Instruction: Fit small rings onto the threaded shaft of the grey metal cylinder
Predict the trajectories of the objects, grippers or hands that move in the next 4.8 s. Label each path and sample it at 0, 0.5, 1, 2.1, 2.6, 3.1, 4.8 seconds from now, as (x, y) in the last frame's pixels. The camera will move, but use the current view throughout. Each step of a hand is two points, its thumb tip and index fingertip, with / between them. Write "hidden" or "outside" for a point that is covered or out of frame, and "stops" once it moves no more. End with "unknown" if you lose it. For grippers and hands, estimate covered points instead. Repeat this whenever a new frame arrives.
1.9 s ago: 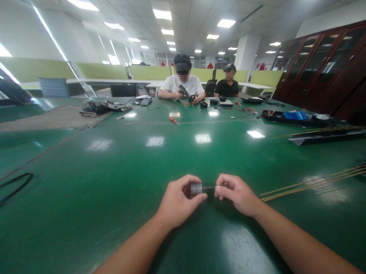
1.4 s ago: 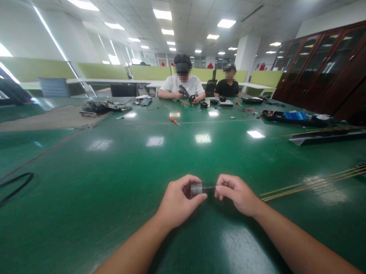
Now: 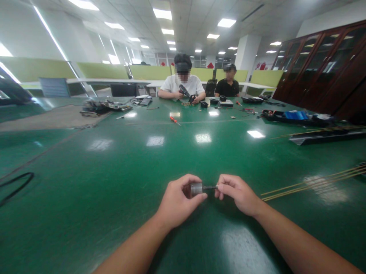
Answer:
grey metal cylinder with threaded shaft: (199, 188) (199, 188) (199, 187) (141, 187) hidden hidden hidden
left hand: (205, 195)/(202, 186) (206, 194)/(202, 186) (206, 193)/(202, 185) (148, 189)/(139, 180) unknown
right hand: (217, 185)/(221, 195) (217, 185)/(221, 195) (218, 186)/(222, 195) (225, 173)/(225, 185) (219, 181)/(220, 182) (212, 196)/(209, 188) (216, 187)/(211, 180)

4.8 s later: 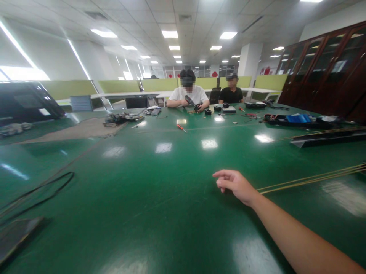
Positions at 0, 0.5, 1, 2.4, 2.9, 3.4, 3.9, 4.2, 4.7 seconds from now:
grey metal cylinder with threaded shaft: hidden hidden (152, 202) (200, 194) stops
right hand: (216, 183)/(213, 178) (216, 183)/(213, 179) (217, 182)/(213, 178) (206, 199)/(205, 195) (206, 198)/(205, 194) (207, 199)/(206, 195) (207, 198)/(207, 195) stops

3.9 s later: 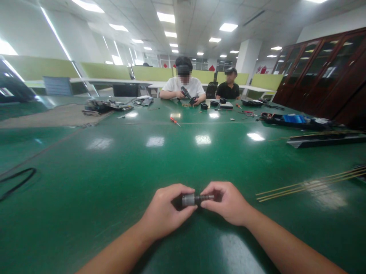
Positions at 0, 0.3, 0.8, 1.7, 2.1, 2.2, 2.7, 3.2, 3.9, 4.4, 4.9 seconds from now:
grey metal cylinder with threaded shaft: (192, 199) (192, 199) (192, 199) (190, 197) (190, 197) (190, 197) (190, 197) (189, 196) (189, 196) (189, 195) (187, 193)
small ring: (200, 199) (201, 199) (202, 198) (204, 196) (205, 196) (205, 196) (206, 195) (208, 193) (210, 192) stops
left hand: (194, 205)/(195, 195) (194, 205)/(195, 195) (193, 204)/(195, 194) (192, 204)/(193, 193) (192, 204)/(193, 193) (192, 203)/(193, 193) (192, 203)/(193, 193) (192, 202)/(192, 191) (191, 201)/(191, 190) stops
right hand: (202, 205)/(202, 200) (202, 205)/(202, 200) (203, 203)/(204, 198) (204, 202)/(206, 197) (205, 201)/(208, 197) (205, 201)/(208, 197) (205, 200)/(209, 197) (206, 198)/(210, 196) (209, 198)/(212, 194) stops

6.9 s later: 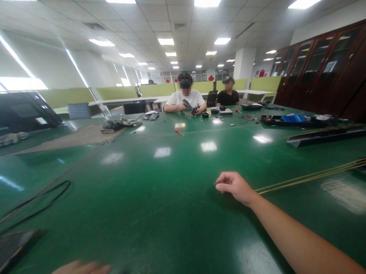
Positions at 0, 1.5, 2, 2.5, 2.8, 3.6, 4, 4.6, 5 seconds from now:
grey metal cylinder with threaded shaft: hidden hidden hidden (159, 229) (195, 217) (194, 214) stops
right hand: (215, 187)/(218, 186) (211, 201)/(209, 195) (206, 222)/(203, 213) (203, 238)/(197, 220) (206, 229)/(200, 215) (204, 226)/(198, 213) (205, 224)/(199, 215) (204, 222)/(201, 219) (205, 222)/(203, 219)

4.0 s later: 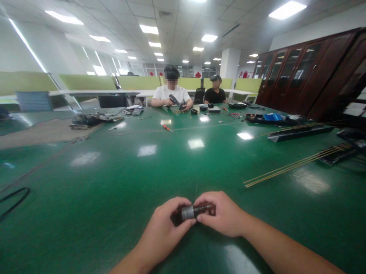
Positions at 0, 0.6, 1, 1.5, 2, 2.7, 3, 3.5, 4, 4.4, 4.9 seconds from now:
right hand: (200, 220)/(194, 212) (200, 218)/(197, 215) (200, 217)/(198, 215) (200, 217)/(199, 215) stops

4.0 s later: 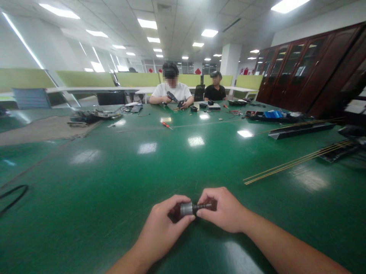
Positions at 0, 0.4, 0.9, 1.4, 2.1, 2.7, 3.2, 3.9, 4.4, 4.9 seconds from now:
small ring: (196, 208) (196, 208) (196, 207) (198, 206) (198, 206) (198, 206) (199, 205) (200, 204) stops
left hand: (190, 217)/(191, 205) (190, 216)/(191, 205) (190, 216)/(191, 205) (189, 214)/(190, 203) (189, 214)/(189, 203) (189, 214)/(189, 203) (189, 213)/(188, 201) (189, 211)/(188, 201) (189, 210)/(187, 200) (188, 208)/(186, 199)
right hand: (199, 214)/(201, 212) (199, 214)/(201, 213) (199, 214)/(201, 213) (200, 212)/(201, 210) (200, 212)/(202, 211) (201, 211)/(202, 209) (201, 211)/(202, 209) (202, 208)/(203, 206) stops

